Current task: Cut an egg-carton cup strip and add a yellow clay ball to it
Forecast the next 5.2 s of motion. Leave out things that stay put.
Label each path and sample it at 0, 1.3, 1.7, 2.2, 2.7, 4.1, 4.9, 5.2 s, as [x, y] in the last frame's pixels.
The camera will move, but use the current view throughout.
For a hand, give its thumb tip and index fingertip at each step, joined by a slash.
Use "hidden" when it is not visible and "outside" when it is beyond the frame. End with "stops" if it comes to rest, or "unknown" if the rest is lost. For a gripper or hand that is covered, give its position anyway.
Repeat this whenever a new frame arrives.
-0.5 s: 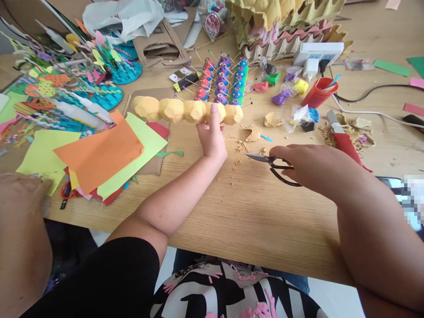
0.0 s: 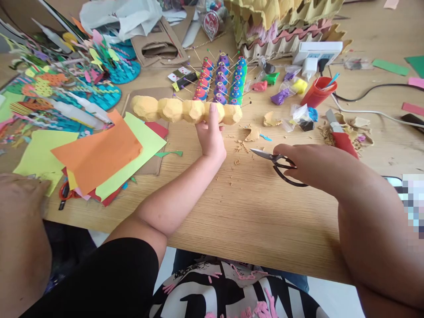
yellow egg-carton cup strip: [186, 110] [187, 110] [187, 111] [187, 111] [188, 111] [224, 116] [217, 108] [214, 108]
black-handled scissors: [276, 159] [279, 162] [279, 165] [283, 151] [277, 154] [281, 140] [270, 137] [270, 137]
left hand: [206, 102]/[210, 102] [204, 102]/[208, 103] [204, 102]/[208, 102] [206, 104]/[210, 105] [207, 103]/[209, 104] [238, 113]/[240, 104] [225, 106]/[232, 106] [223, 105]/[232, 102]
right hand: [291, 168]/[278, 158] [293, 167]/[279, 161] [294, 169]/[280, 162] [288, 158]/[286, 155] [280, 160]/[278, 155] [265, 133]/[271, 130] [261, 142]/[265, 131] [260, 141]/[265, 131]

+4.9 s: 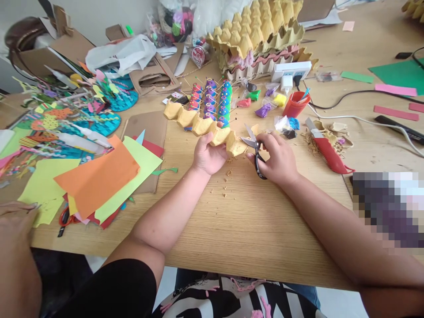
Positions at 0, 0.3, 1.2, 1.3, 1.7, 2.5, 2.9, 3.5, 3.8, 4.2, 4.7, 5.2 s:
yellow egg-carton cup strip: [205, 127] [203, 127] [208, 129] [208, 129] [212, 129] [216, 133] [214, 133] [212, 134] [212, 134] [210, 133] [205, 130] [198, 124]
black-handled scissors: [256, 148] [257, 148] [266, 148] [264, 148] [256, 147] [255, 147] [255, 147] [256, 146] [255, 145] [256, 144] [262, 137] [256, 136]
left hand: [211, 125]/[219, 123] [210, 124]/[218, 120] [202, 122]/[219, 115] [202, 122]/[219, 116] [199, 124]/[218, 117] [201, 123]/[224, 119] [200, 122]/[222, 119] [202, 121]/[221, 118] [205, 122]/[222, 119] [203, 122]/[220, 119] [195, 120]/[211, 114] [187, 117]/[205, 112]
right hand: [248, 153]/[251, 142] [248, 152]/[251, 143] [251, 147]/[257, 140] [250, 148]/[256, 140] [247, 151]/[252, 135] [242, 153]/[249, 135] [243, 151]/[250, 137] [249, 151]/[250, 142] [250, 151]/[250, 141] [251, 149]/[251, 142] [253, 140]/[257, 135] [250, 143]/[252, 134]

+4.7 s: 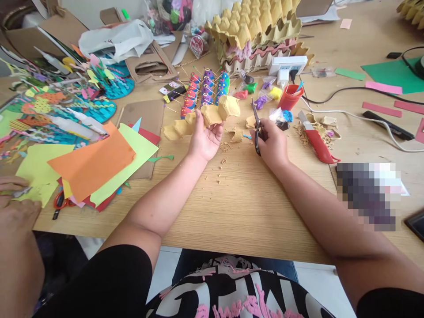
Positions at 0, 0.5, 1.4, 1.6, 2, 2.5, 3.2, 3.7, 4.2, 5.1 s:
yellow egg-carton cup strip: [202, 118] [195, 112] [179, 104] [179, 102] stops
black-handled scissors: [257, 127] [252, 126] [230, 136] [231, 130] [230, 132] [211, 151] [237, 137] [233, 134] [275, 126] [274, 136]
yellow egg-carton scrap: [237, 136] [237, 136] [237, 136] [237, 136] [237, 136] [215, 163] [247, 144] [235, 142] [272, 140] [269, 142]
left hand: [192, 108]/[208, 103] [184, 104]/[202, 100] [163, 99]/[181, 93] [162, 103]/[180, 94] [161, 96]/[180, 91] [157, 96]/[175, 89] [159, 98]/[175, 89] [159, 98]/[177, 90] [161, 96]/[180, 91] [163, 93]/[186, 96]
right hand: [248, 129]/[252, 126] [245, 132]/[248, 125] [220, 141]/[226, 136] [224, 137]/[229, 130] [222, 140]/[226, 130] [211, 158]/[207, 146] [239, 147]/[236, 136] [229, 143]/[229, 133] [271, 137]/[270, 128] [272, 143]/[269, 132]

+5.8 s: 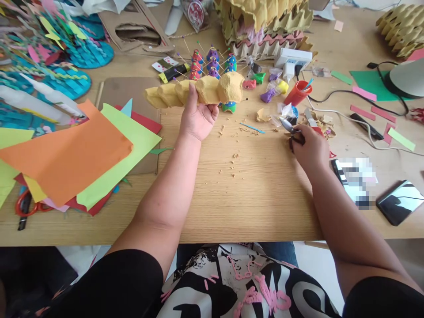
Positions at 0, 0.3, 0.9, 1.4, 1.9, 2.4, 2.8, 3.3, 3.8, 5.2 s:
yellow egg-carton cup strip: [196, 91] [195, 91] [221, 107] [309, 49] [310, 54] [300, 60] [293, 59] [291, 59] [290, 62] [301, 50]
black-handled scissors: [293, 133] [295, 128] [280, 127] [318, 131] [317, 131] [314, 127] [308, 127] stops
yellow egg-carton scrap: [289, 134] [291, 134] [301, 132] hidden hidden hidden hidden hidden hidden hidden
left hand: [188, 73]/[207, 80] [187, 74]/[206, 81] [238, 111]/[236, 113] [243, 112]/[241, 112] [218, 131]/[204, 115] [217, 130]/[204, 116] [222, 129]/[212, 112] [234, 137]/[230, 119] [245, 160]/[244, 139] [234, 167]/[222, 146]
right hand: [288, 143]/[287, 132] [293, 136]/[295, 128] [267, 124]/[271, 123] [319, 120]/[312, 125] [319, 119]/[307, 125] [313, 118]/[308, 121] [302, 117]/[306, 121] [302, 117]/[303, 123] [301, 117]/[303, 125] [302, 117]/[308, 122]

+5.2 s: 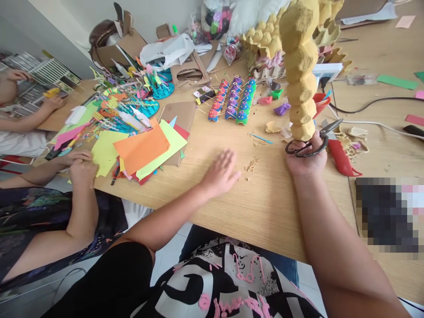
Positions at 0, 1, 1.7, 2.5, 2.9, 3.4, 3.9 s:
yellow egg-carton cup strip: [300, 71] [312, 68] [318, 61] [367, 49] [381, 52] [388, 46] [373, 56]
black-handled scissors: [315, 140] [323, 141] [324, 139] [336, 141] stops
yellow egg-carton scrap: [273, 127] [273, 127] [273, 127] [275, 141] [276, 149] stops
small clear bag of white clay: hidden [293, 130] [293, 130] [300, 123] [287, 132] [295, 119] hidden
left hand: [238, 171]/[232, 152] [253, 142]/[255, 138] [240, 146]/[243, 136] [286, 147]/[294, 141] [283, 133]/[285, 126] [284, 130]/[291, 131] [263, 132]/[264, 121]
right hand: [310, 128]/[315, 133] [320, 122]/[324, 132] [323, 122]/[324, 131] [340, 119]/[335, 132] [354, 117]/[341, 134] [353, 117]/[342, 133] [349, 115]/[338, 136]

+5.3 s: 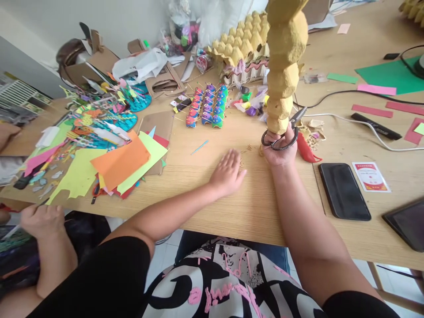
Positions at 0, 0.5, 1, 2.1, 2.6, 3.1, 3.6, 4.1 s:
yellow egg-carton cup strip: [284, 64] [306, 57] hidden [227, 64] [199, 95] [217, 75] [218, 108] [219, 104]
black-handled scissors: [286, 132] [292, 131] hidden [282, 132] [275, 134] [279, 131] [263, 133] [262, 132]
pile of yellow carton crumbs: [244, 163] [256, 152] [265, 159] hidden hidden hidden hidden hidden
left hand: [244, 171]/[239, 154] [245, 174]/[242, 148] [280, 143]/[283, 133] unknown

